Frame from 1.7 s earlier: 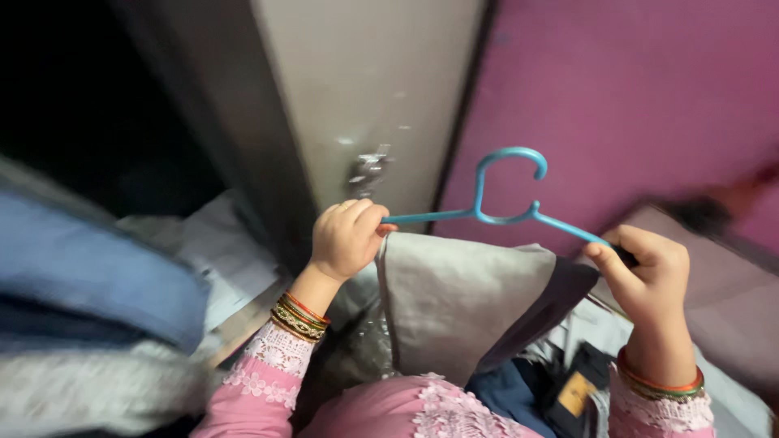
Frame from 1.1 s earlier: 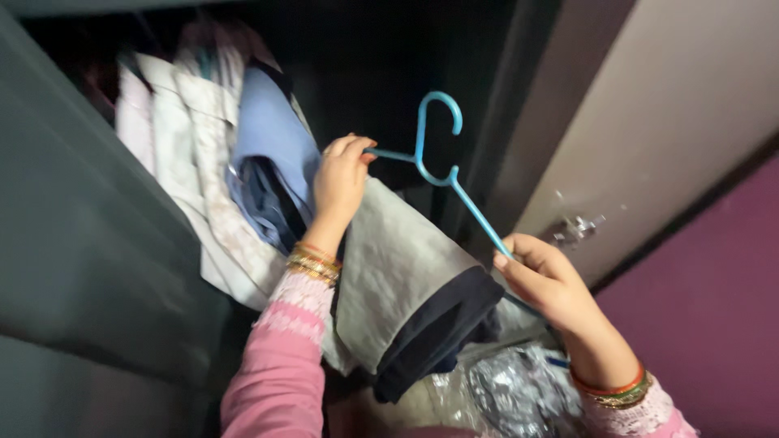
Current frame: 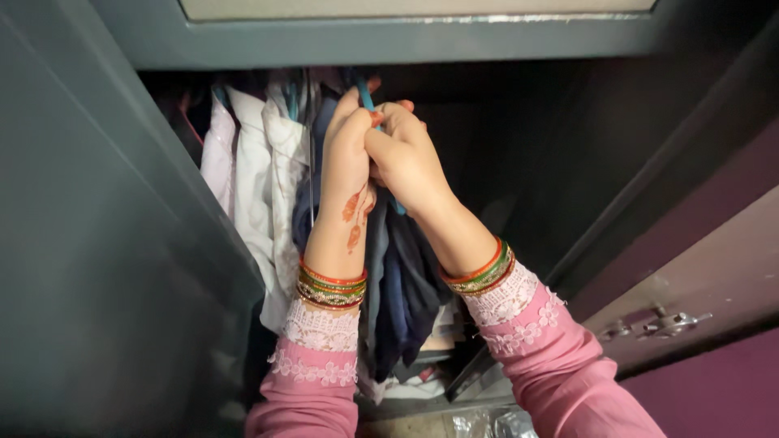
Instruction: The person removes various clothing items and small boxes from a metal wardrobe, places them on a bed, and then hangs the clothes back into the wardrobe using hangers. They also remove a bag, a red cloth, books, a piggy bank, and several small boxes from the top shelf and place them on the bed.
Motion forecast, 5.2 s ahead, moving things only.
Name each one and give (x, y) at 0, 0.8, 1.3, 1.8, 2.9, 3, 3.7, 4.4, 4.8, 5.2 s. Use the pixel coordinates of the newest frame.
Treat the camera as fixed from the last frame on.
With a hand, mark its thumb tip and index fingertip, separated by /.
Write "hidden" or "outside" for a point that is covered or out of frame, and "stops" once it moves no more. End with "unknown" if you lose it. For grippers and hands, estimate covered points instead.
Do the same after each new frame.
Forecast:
grey and navy trousers on blue hanger: (396, 262) (410, 226) (440, 201) (390, 201) (356, 141) stops
left hand: (370, 113)/(382, 82) (384, 217)/(379, 188) (434, 228)/(444, 223) (373, 231)/(380, 221) (695, 372)/(701, 370) (723, 393)/(729, 393) outside outside outside outside
right hand: (365, 133)/(363, 133) (436, 203)/(435, 175) (439, 262)/(469, 219) (400, 264)/(397, 236) outside outside outside outside outside outside

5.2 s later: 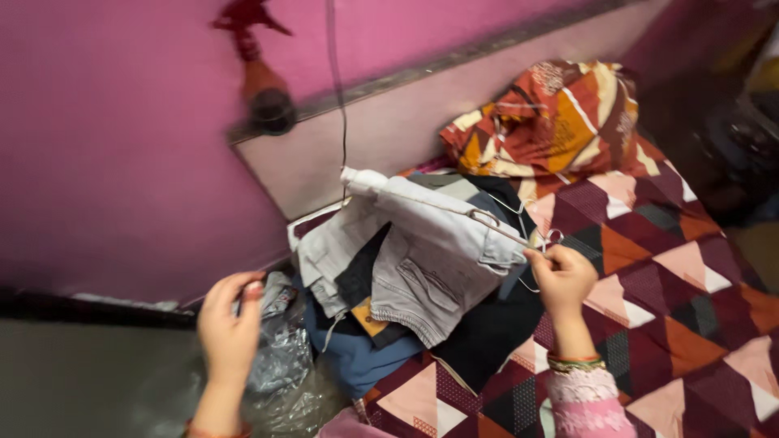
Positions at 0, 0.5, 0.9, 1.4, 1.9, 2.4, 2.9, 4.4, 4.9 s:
light grey jeans on wire hanger: (426, 249) (333, 331) (232, 421) outside outside hidden hidden hidden hidden
left hand: (257, 283)/(254, 274) (153, 406)/(145, 403) outside outside unknown
right hand: (528, 250)/(546, 267) (423, 265)/(450, 269) (265, 317)/(293, 311) outside unknown

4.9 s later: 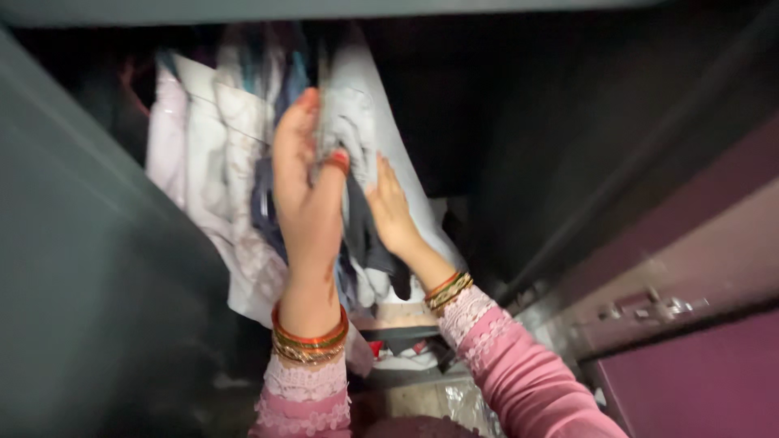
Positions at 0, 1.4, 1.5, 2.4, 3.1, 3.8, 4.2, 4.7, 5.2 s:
light grey jeans on wire hanger: (365, 170) hidden hidden hidden hidden (350, 90) stops
navy and grey shorts on wire hanger: hidden outside outside outside outside outside (640, 358) (599, 298) (437, 222)
left hand: (336, 149)/(312, 95) outside outside outside outside outside (641, 230)/(606, 226) (576, 67)/(568, 64) (399, 69)/(403, 84)
right hand: (368, 186)/(380, 154) outside outside outside outside outside outside outside (454, 203)/(461, 179)

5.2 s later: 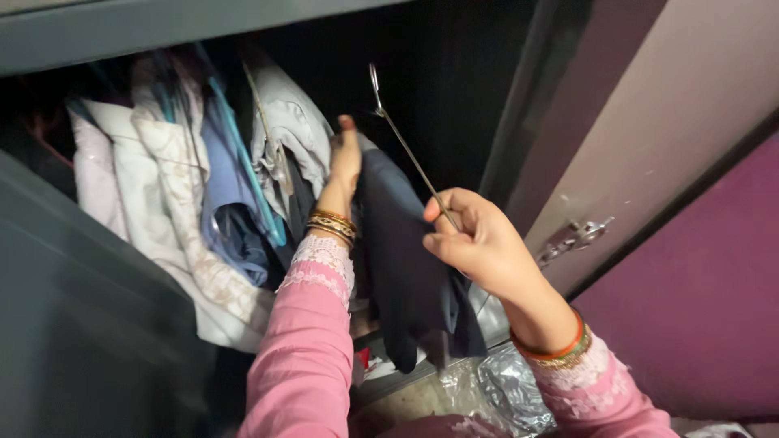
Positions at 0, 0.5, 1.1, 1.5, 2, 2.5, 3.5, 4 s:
navy and grey shorts on wire hanger: (408, 255) (361, 229) (349, 203) (370, 183) (376, 128) stops
left hand: (345, 119)/(349, 129) (330, 135)/(365, 143) (340, 153)/(363, 161) (345, 190)/(372, 183) (538, 264)/(505, 218) (708, 331)/(717, 302) outside outside
right hand: (427, 243)/(429, 221) (302, 129)/(310, 118) (324, 158)/(320, 136) (425, 180)/(415, 169) (512, 271)/(507, 257) outside outside outside

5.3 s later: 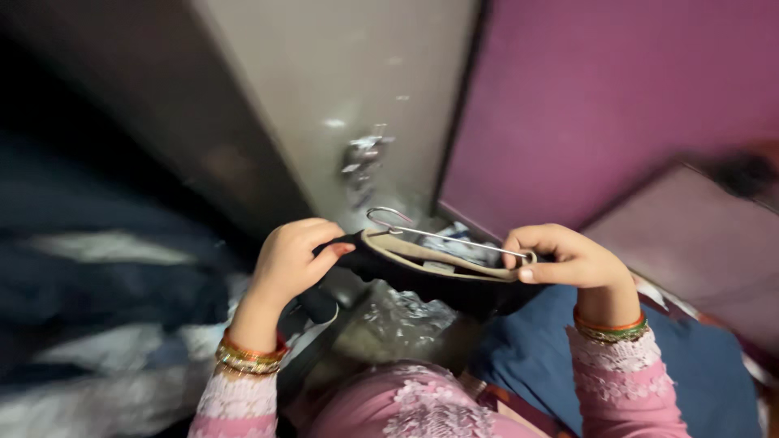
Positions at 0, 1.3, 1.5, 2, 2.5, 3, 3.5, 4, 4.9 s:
black T-shirt on wire hanger: (444, 280) (187, 219) (161, 223) (161, 202) (171, 203) (66, 209) stops
blue T-shirt on yellow hanger: (554, 359) (554, 359) (554, 359) (554, 359) (554, 359) (554, 359) (554, 359) (573, 368) (583, 371)
left hand: (351, 247)/(341, 239) outside outside outside/(8, 168) outside (294, 203)/(292, 191) (473, 232)/(476, 223) (556, 269)/(563, 267) (556, 258)/(563, 258)
right hand: (524, 276)/(517, 270) outside outside outside (49, 204)/outside (346, 227)/(342, 203) (554, 340)/(560, 341) outside outside

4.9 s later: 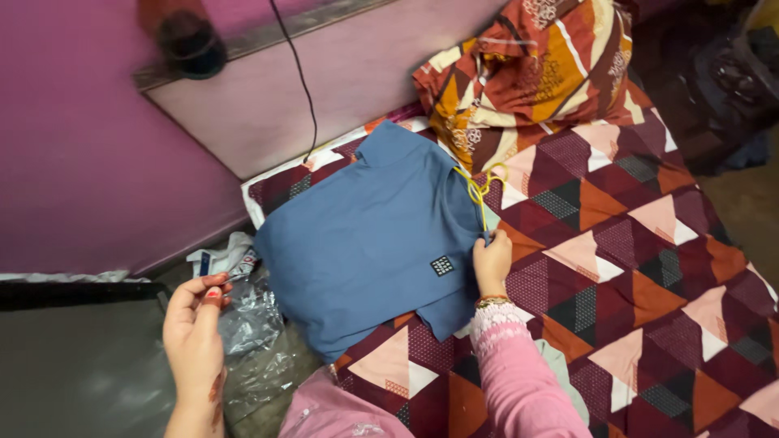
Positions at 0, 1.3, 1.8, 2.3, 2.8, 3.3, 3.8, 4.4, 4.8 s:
blue T-shirt on yellow hanger: (371, 243) outside outside outside hidden hidden hidden hidden hidden
left hand: (215, 290)/(220, 279) outside unknown
right hand: (482, 236)/(492, 232) outside unknown

